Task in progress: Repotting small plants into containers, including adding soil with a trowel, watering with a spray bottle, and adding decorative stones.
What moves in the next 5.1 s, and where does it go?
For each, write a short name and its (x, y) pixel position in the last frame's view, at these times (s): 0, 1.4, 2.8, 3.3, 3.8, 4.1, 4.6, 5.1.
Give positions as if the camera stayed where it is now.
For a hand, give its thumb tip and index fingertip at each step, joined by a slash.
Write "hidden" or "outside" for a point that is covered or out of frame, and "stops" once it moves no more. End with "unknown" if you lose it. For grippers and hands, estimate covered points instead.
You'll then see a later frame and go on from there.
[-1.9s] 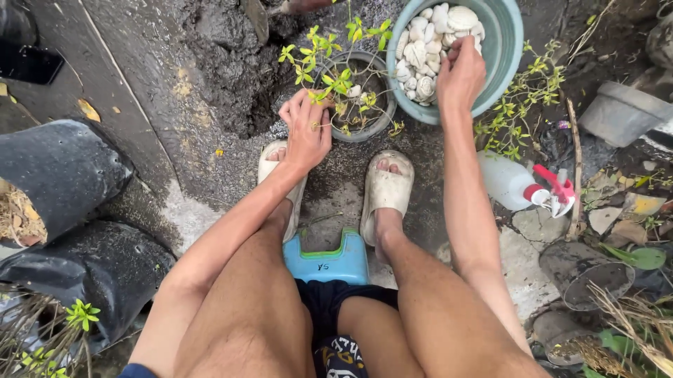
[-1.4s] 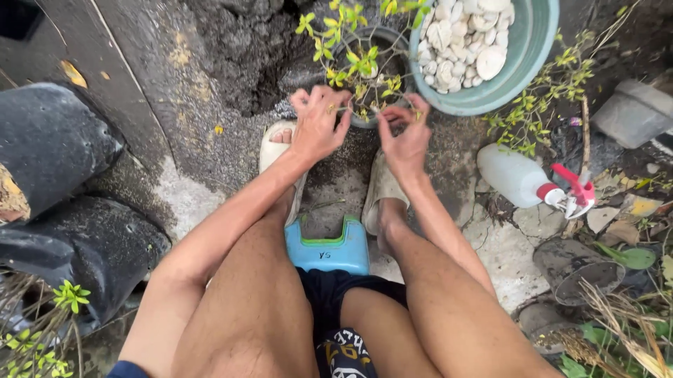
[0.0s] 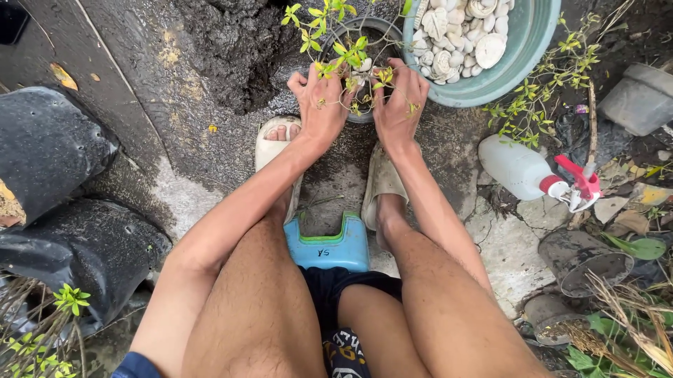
cream white pebble: hidden hidden hidden hidden hidden (458, 42) (370, 135) (322, 90)
left hand: (340, 90)/(338, 85) (329, 90)/(332, 93) (335, 78)/(354, 62) (335, 75)/(331, 72) (322, 70)/(322, 66) (319, 72)/(320, 68) (372, 134)/(376, 128) (324, 94)/(329, 76)
right hand: (382, 83)/(391, 62) (389, 87)/(391, 58) (391, 84)/(385, 62) (429, 63)/(430, 53) (448, 50)/(457, 40) (455, 50)/(463, 35) (367, 148)/(376, 128) (445, 45)/(452, 35)

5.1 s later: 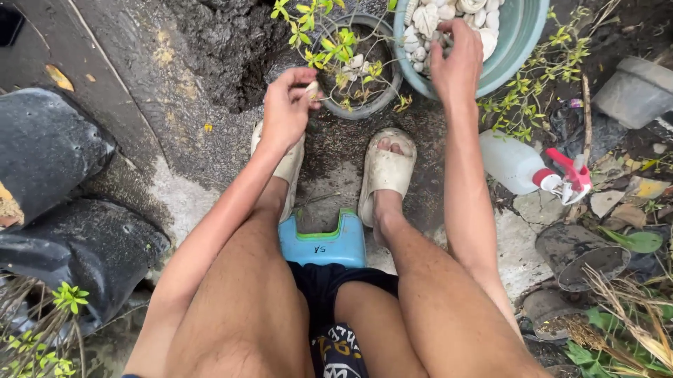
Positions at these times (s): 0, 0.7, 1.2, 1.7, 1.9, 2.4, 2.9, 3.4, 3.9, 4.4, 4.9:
oval white pebble: hidden (397, 70) (368, 53) hidden hidden hidden hidden hidden (357, 66) stops
left hand: (315, 94)/(319, 77) (317, 57)/(325, 37) (318, 63)/(324, 26) (318, 65)/(326, 41) (318, 62)/(323, 28) (315, 69)/(322, 27) (313, 72)/(326, 35) (329, 83)/(325, 77) (312, 82)/(327, 71) (323, 82)/(326, 74) (327, 84)/(324, 80)
right hand: (434, 44)/(440, 34) (405, 71)/(406, 66) (370, 55)/(370, 54) (383, 67)/(367, 52) (382, 75)/(367, 46) (378, 89)/(364, 45) (390, 88)/(364, 46) (401, 82)/(365, 49) (396, 87)/(360, 52) (380, 81)/(359, 49) (394, 90)/(358, 52)

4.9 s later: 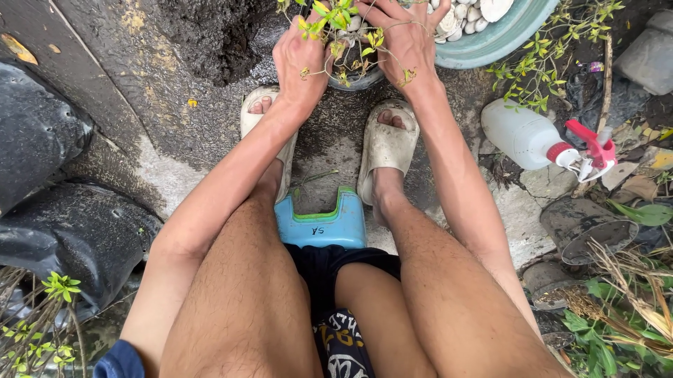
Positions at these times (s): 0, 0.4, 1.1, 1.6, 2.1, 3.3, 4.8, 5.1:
left hand: (321, 45)/(317, 40) (331, 36)/(320, 23) (311, 45)/(308, 0) (317, 31)/(323, 35) (304, 49)/(320, 34) (313, 38)/(317, 8) stops

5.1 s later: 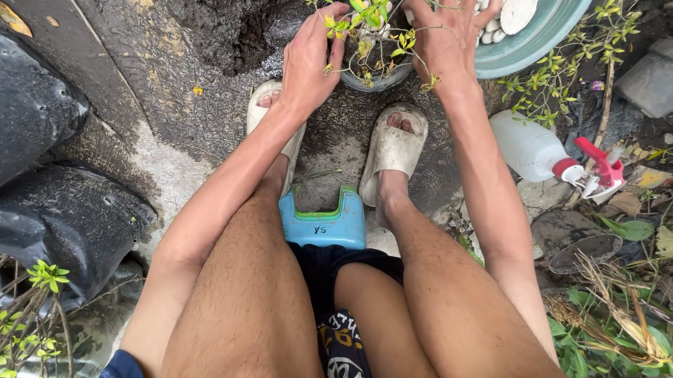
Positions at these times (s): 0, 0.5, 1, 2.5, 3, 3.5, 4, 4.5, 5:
oblong white pebble: (409, 16) (408, 19) (394, 19) (397, 15) stops
flat white stone: hidden hidden hidden hidden hidden hidden hidden (371, 115) (341, 40)
left hand: (335, 35)/(343, 11) (335, 34)/(343, 10) (334, 35)/(344, 10) (345, 76)/(350, 87) (381, 100)/(375, 90) (380, 99)/(375, 87) (360, 119)/(359, 112) (369, 119)/(369, 111) (333, 41)/(331, 36)
right hand: (436, 50)/(405, 6) (438, 45)/(409, 3) (419, 54)/(395, 6) (505, 28)/(509, 13) unknown

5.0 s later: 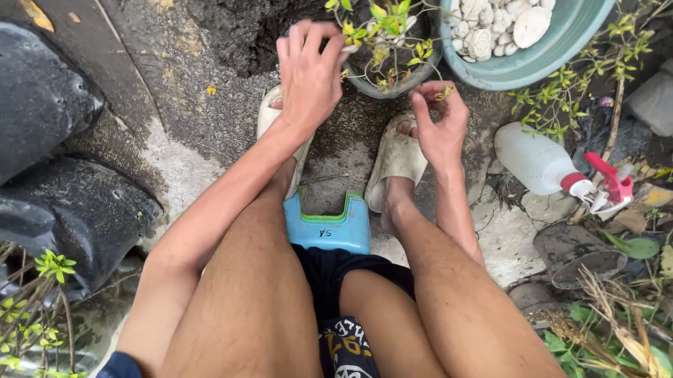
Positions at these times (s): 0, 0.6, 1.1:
left hand: (343, 49)/(341, 44) (352, 46)/(349, 50) (356, 45)/(351, 27)

